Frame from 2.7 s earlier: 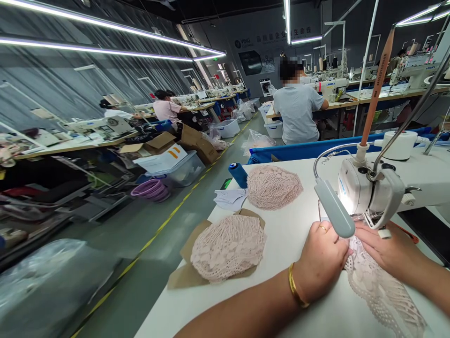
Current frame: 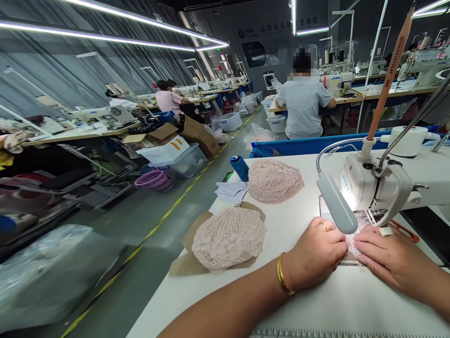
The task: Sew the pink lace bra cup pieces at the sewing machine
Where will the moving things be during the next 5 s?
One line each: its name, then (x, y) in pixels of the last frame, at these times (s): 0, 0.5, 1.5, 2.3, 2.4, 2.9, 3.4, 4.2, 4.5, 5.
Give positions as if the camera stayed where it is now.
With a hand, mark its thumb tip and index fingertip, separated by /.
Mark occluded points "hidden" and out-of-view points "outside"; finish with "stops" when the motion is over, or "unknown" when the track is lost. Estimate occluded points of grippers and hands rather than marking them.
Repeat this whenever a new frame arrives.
pink lace bra cup piece: (353, 238) (353, 237) (351, 232) (335, 235) (337, 236) (338, 236) (338, 234) (330, 228) (319, 215) (321, 214)
right hand: (363, 256)/(352, 251) (361, 249)/(351, 246) (363, 242)/(349, 226) (365, 251)/(349, 253) (365, 250)/(349, 251) (368, 250)/(350, 249) (367, 245)/(352, 247) (366, 248)/(349, 247) (364, 239)/(349, 234) (366, 244)/(349, 243)

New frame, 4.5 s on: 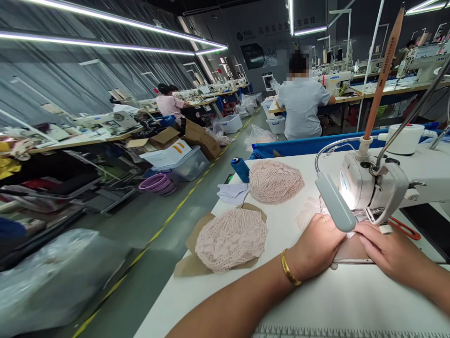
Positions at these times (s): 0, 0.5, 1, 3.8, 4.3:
pink lace bra cup piece: (320, 214) (322, 214) (322, 214) (334, 283) (349, 292)
left hand: (341, 236)/(341, 244) (346, 242)/(348, 243) (342, 244)/(347, 247) (322, 269)/(313, 262) (341, 300)/(321, 270)

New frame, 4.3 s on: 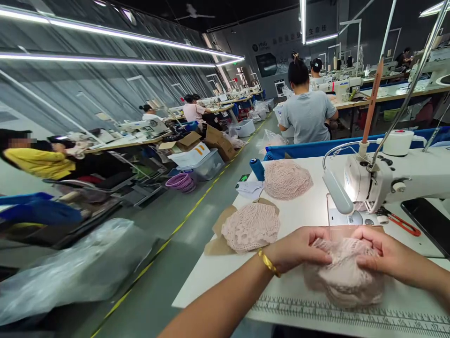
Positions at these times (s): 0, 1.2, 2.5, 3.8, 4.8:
pink lace bra cup piece: (348, 270) (348, 266) (351, 264) (352, 266) (371, 295)
left hand: (340, 271)/(325, 253) (345, 247)/(347, 250) (350, 250)/(358, 244) (350, 253)/(354, 250) (371, 283)/(358, 286)
right hand: (354, 259)/(351, 255) (362, 248)/(363, 257) (368, 252)/(361, 256) (366, 254)/(359, 256) (362, 253)/(371, 265)

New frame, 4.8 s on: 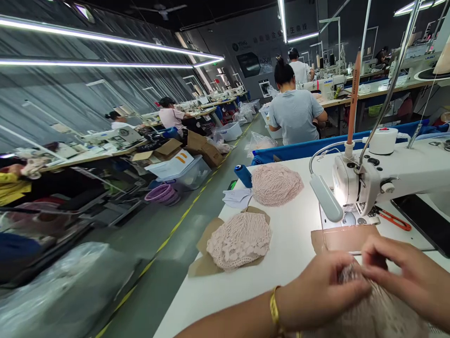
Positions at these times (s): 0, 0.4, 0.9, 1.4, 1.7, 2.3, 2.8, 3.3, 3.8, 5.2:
pink lace bra cup piece: (369, 302) (352, 274) (353, 273) (356, 263) (356, 260) (357, 258) (360, 254) (349, 229) (345, 226) (346, 232)
left hand: (369, 290)/(356, 294) (346, 248)/(344, 251) (350, 247)/(343, 247) (351, 245)/(345, 239) (353, 245)/(345, 238) (355, 247)/(346, 237) (371, 292)/(347, 246) (338, 241)/(344, 238) (341, 237)/(340, 241) (350, 245)/(346, 253)
right hand: (358, 258)/(367, 269) (348, 229)/(352, 238) (359, 239)/(346, 243) (359, 230)/(345, 224) (357, 226)/(346, 228) (356, 227)/(351, 231) (374, 277)/(355, 241) (362, 229)/(357, 232) (359, 223)/(356, 228) (359, 241)/(355, 247)

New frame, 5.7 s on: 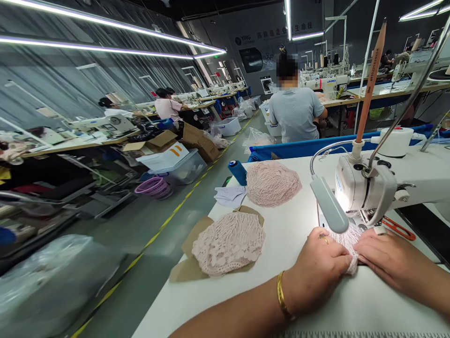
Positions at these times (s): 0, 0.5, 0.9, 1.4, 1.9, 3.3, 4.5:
pink lace bra cup piece: (347, 245) (352, 240) (344, 233) (346, 233) (345, 235) (351, 231) (346, 225)
left hand: (347, 263)/(346, 272) (343, 247)/(347, 251) (342, 241)/(348, 248) (350, 238)/(347, 248) (350, 243)/(347, 254) (340, 251)/(347, 254) unknown
right hand: (361, 257)/(355, 261) (357, 254)/(350, 241) (359, 235)/(349, 238) (361, 233)/(352, 237) (360, 237)/(354, 244) (365, 249)/(351, 247) (360, 237)/(348, 228)

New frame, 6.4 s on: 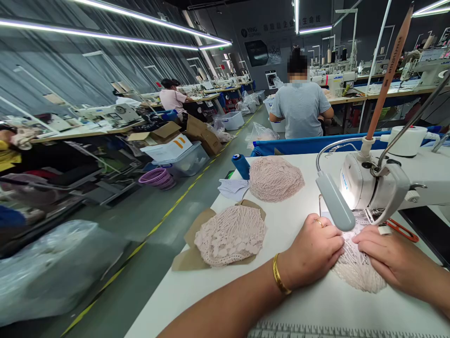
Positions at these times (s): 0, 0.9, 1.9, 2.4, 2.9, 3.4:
pink lace bra cup piece: (356, 257) (351, 245) (350, 232) (348, 227) (336, 223) (327, 235)
left hand: (343, 249)/(339, 251) (344, 245)/(344, 242) (340, 245)/(343, 249) (340, 236)/(340, 239) (340, 233)/(339, 221) (324, 220)/(322, 229)
right hand: (371, 251)/(357, 256) (368, 245)/(349, 244) (367, 246)/(350, 245) (369, 240)/(349, 234) (368, 234)/(349, 229) (347, 256)/(331, 243)

